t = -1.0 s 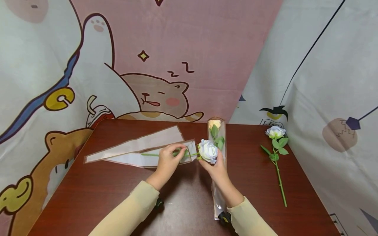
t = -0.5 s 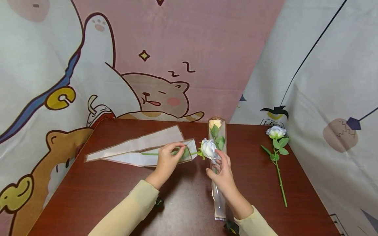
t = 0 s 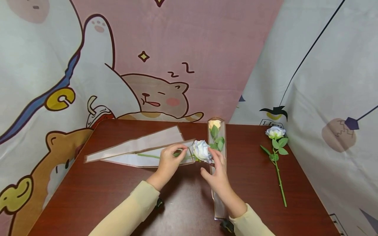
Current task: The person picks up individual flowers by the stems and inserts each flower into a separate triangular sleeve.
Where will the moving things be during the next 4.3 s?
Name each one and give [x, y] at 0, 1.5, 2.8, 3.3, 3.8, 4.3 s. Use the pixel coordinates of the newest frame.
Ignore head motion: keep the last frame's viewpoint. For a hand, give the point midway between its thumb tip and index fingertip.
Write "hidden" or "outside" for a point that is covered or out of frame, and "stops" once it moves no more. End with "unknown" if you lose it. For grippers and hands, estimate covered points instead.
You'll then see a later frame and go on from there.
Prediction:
white rose with green stem: [178, 154] [177, 156] [171, 156] [166, 157] [166, 157] [163, 157]
right hand: [207, 159] [206, 153] [204, 161] [199, 161] [201, 162] [196, 161]

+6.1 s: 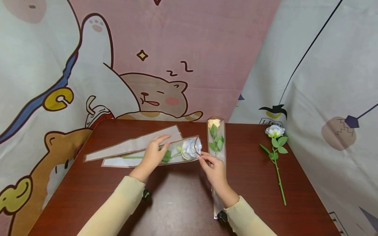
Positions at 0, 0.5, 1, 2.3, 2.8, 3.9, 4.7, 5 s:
white rose with green stem: [164, 156] [164, 157] [178, 146] [200, 142] [201, 147] [204, 151] stops
clear triangular flower sleeve: [153, 157] [154, 158] [171, 149] [199, 151] [201, 159] [204, 165] stops
left hand: [172, 139] [165, 147] [172, 139] [192, 141] [195, 146] [197, 149] [197, 149] [193, 149]
right hand: [201, 159] [205, 157] [207, 147] [207, 146] [208, 151] [210, 154] [211, 153] [212, 149]

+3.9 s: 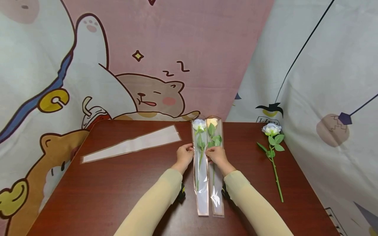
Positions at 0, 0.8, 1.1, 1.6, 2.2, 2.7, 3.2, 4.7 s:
clear triangular flower sleeve: [133, 144] [133, 144] [133, 144] [133, 144] [132, 145] [134, 144] [134, 145] [139, 153]
left hand: [194, 148] [194, 149] [190, 149] [166, 141] [150, 140] [152, 143] [153, 147] [159, 152]
right hand: [207, 153] [208, 152] [210, 148] [198, 133] [185, 132] [183, 134] [184, 136] [186, 149]

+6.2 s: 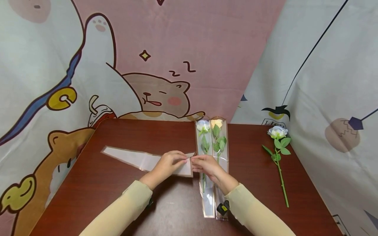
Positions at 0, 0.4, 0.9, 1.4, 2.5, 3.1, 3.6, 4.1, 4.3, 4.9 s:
right hand: [193, 161] [192, 163] [193, 163] [194, 163] [195, 163] [196, 165] [229, 158] [277, 164] [285, 171] [286, 176]

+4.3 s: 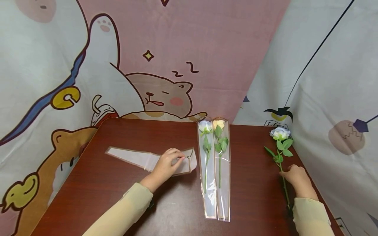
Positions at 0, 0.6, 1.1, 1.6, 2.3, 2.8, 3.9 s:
white rose with green stem: [281, 165] [280, 165] [280, 164] [275, 155] [285, 139] [275, 142] [239, 148]
right hand: [288, 172] [289, 178] [289, 176] [280, 162] [264, 146] [254, 147] [219, 152]

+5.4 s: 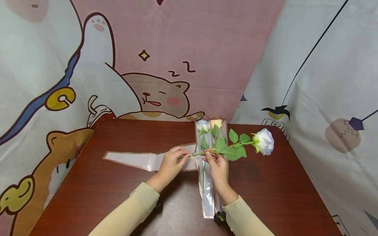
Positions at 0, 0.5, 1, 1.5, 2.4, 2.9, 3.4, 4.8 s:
white rose with green stem: [224, 148] [223, 149] [221, 149] [215, 152] [206, 155] [207, 156] [204, 155] [203, 155]

